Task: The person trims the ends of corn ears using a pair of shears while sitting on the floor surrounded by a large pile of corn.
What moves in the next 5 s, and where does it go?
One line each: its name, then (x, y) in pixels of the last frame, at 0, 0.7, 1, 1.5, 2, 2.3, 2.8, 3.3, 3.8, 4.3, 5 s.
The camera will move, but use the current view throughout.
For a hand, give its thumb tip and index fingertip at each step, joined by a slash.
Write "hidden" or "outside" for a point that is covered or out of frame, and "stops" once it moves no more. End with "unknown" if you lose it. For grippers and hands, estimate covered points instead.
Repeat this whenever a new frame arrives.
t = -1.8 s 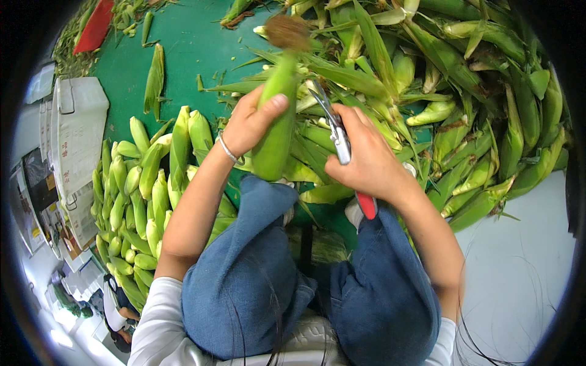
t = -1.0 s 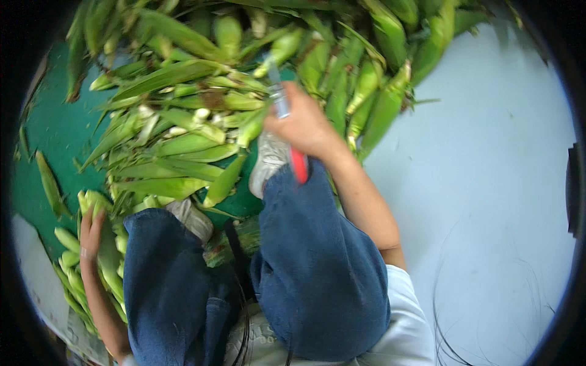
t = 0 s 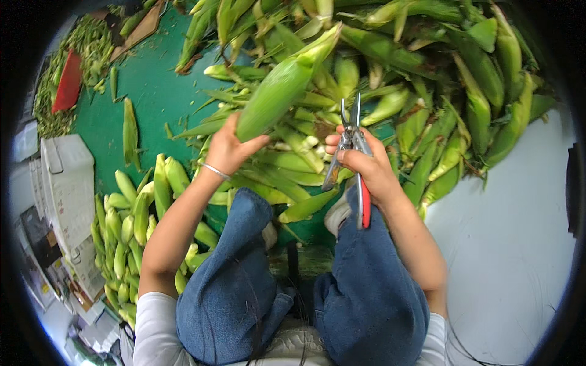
red-handled pruning shears: (353, 154) (323, 176) (295, 160) (287, 171) (309, 178) (298, 171) (315, 174) (301, 167) (302, 181) (297, 172) (357, 146)
green corn ear: (279, 90) (216, 166) (214, 182) (225, 128) (190, 123) (191, 135) (187, 147) (234, 152) (223, 180) (240, 159) (160, 258)
left hand: (268, 143)/(248, 115) (192, 194)/(182, 164) (178, 184)/(174, 153) (213, 125)/(241, 118) (178, 124)/(195, 104) (173, 139)/(190, 121) (156, 134)/(192, 120) (256, 153)/(237, 146) (240, 152)/(251, 151) (242, 115)/(265, 117) (185, 223)/(181, 220)
right hand: (343, 153)/(339, 129) (309, 166)/(302, 153) (279, 169)/(268, 154) (282, 187)/(266, 156) (302, 190)/(290, 164) (286, 176)/(281, 155) (299, 181)/(294, 157) (291, 172)/(287, 145) (298, 184)/(293, 158) (285, 177)/(285, 139) (338, 139)/(344, 123)

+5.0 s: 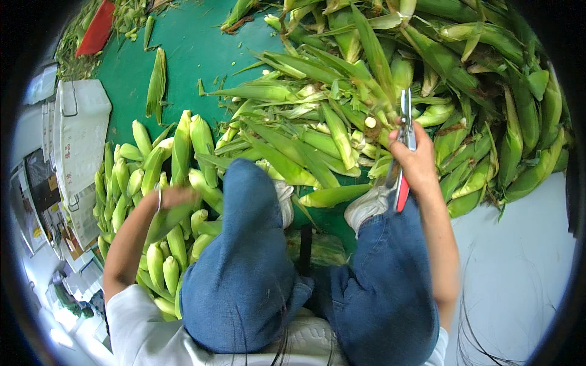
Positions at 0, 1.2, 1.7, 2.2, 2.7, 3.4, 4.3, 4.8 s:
red-handled pruning shears: (405, 148) (165, 47) (402, 163) (405, 160) (379, 165) (344, 171) (354, 175) (358, 167)
green corn ear with brown tip: hidden hidden (346, 45) (307, 73) (347, 157) (274, 122) (277, 104) (275, 118)
bunch of loose corn husks: (293, 133) (152, 46) stops
left hand: (204, 185)/(198, 181) (146, 75)/(137, 65) (340, 24)/(325, 24) (322, 52)/(317, 55) (332, 173)/(334, 149) (239, 118)/(249, 109) (235, 94)/(250, 89) (254, 124)/(267, 112)
right hand: (389, 137)/(397, 123) (175, 42)/(184, 24) (388, 165)/(395, 146) (395, 160)/(394, 143) (347, 176)/(369, 133) (335, 169)/(327, 154) (343, 177)/(345, 153) (345, 166)/(347, 151)

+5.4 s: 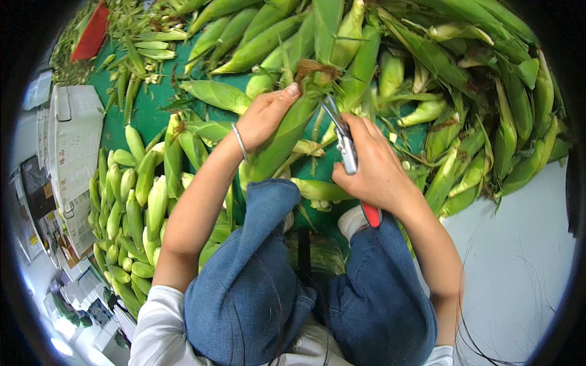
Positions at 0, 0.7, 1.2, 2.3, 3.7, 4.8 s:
red-handled pruning shears: (349, 157) (386, 127) (373, 169) (338, 180) (353, 156) (347, 156)
green corn ear with brown tip: (282, 135) (301, 163) (169, 237) hidden hidden hidden
leafy green corn ear: (218, 95) (218, 95) (218, 95) (252, 124) (301, 115) (284, 127)
left hand: (292, 89)/(302, 106) (317, 120)/(321, 133) (182, 202)/(180, 205) (218, 131)/(217, 113) (303, 140)/(289, 113) (281, 85)/(292, 93)
right hand: (345, 160)/(348, 119) (364, 129)/(373, 114) (364, 178)/(369, 154) (329, 165)/(327, 154) (346, 157)/(348, 123) (344, 159)/(355, 128)

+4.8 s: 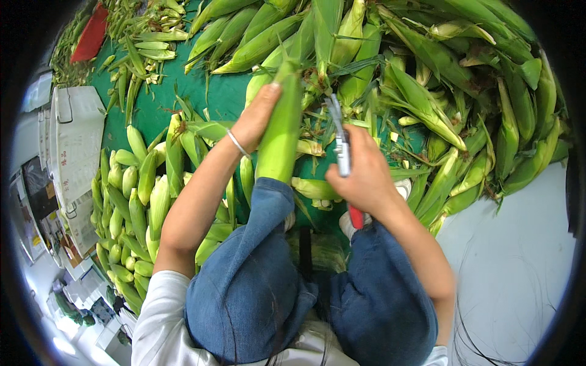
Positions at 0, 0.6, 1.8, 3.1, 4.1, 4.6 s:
red-handled pruning shears: (343, 156) (357, 131) (335, 190) (424, 137) (337, 163) (343, 161)
leafy green corn ear: (281, 128) (312, 150) hidden hidden hidden hidden
long-stalked green corn ear: (211, 131) (211, 131) (234, 143) (285, 146) (261, 155) (298, 131)
left hand: (276, 87)/(288, 94) (307, 102)/(332, 110) (191, 175)/(181, 158) (241, 186)/(230, 154) (208, 165)/(218, 116) (280, 98)/(292, 103)
right hand: (340, 159)/(350, 128) (345, 134)/(358, 121) (323, 195)/(327, 185) (412, 129)/(423, 122) (336, 189)/(324, 145) (337, 174)/(337, 142)

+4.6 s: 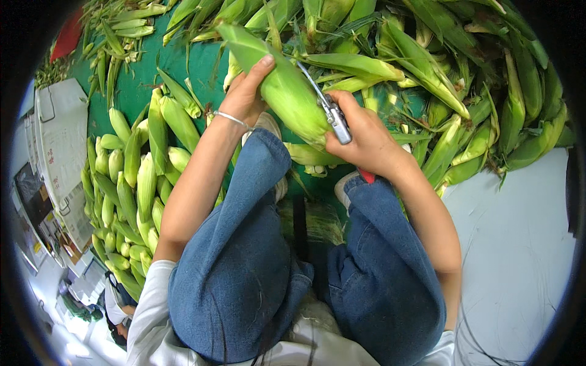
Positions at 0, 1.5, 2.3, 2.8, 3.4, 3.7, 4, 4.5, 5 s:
red-handled pruning shears: (338, 124) (359, 119) (344, 123) (381, 131) (357, 151) (325, 148) (315, 134) (333, 128) (350, 124)
long-stalked green corn ear: (284, 90) (250, 79) (277, 114) (152, 247) hidden hidden hidden hidden hidden
pale green corn ear: (247, 41) (247, 41) (247, 41) (247, 41) (236, 62) (172, 74) (220, 69) (227, 68) (263, 100)
left hand: (263, 58)/(278, 64) (199, 50)/(235, 49) (291, 74)/(310, 82) (174, 211)/(172, 213) (251, 62)/(237, 50) (166, 75)/(192, 59) (209, 75)/(216, 63) (221, 49)/(250, 58) (278, 91)/(282, 91)
right hand: (331, 138)/(330, 103) (344, 126)/(343, 97) (330, 133)/(321, 91) (363, 132)/(360, 111) (341, 158)/(343, 140) (312, 164)/(315, 138) (299, 140)/(298, 114) (321, 139)/(322, 102) (334, 135)/(332, 100)

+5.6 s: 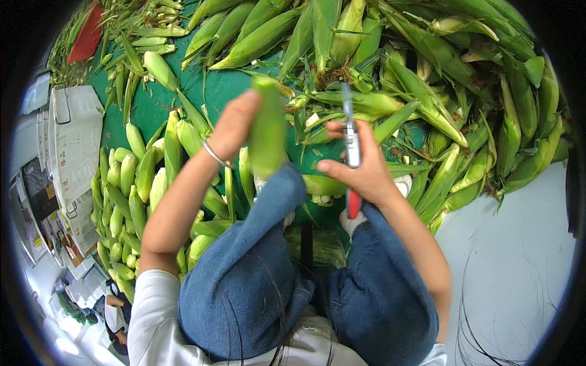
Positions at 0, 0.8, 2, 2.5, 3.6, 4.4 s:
red-handled pruning shears: (352, 148) (363, 157) (362, 156) (371, 160) (340, 158) (372, 140)
pale green corn ear: (266, 128) (348, 137) (125, 195) hidden hidden hidden
green corn ear: (298, 44) (298, 44) (298, 44) hidden (245, 127) (303, 142)
left hand: (265, 102)/(276, 106) (351, 160)/(338, 174) (125, 213)/(132, 220) (195, 164)/(196, 160) (211, 162)/(203, 162) (253, 181)/(239, 148)
right hand: (320, 168)/(340, 127) (335, 169)/(346, 134) (342, 167)/(347, 133) (357, 168)/(357, 140) (329, 171)/(327, 148) (359, 134)/(367, 118)

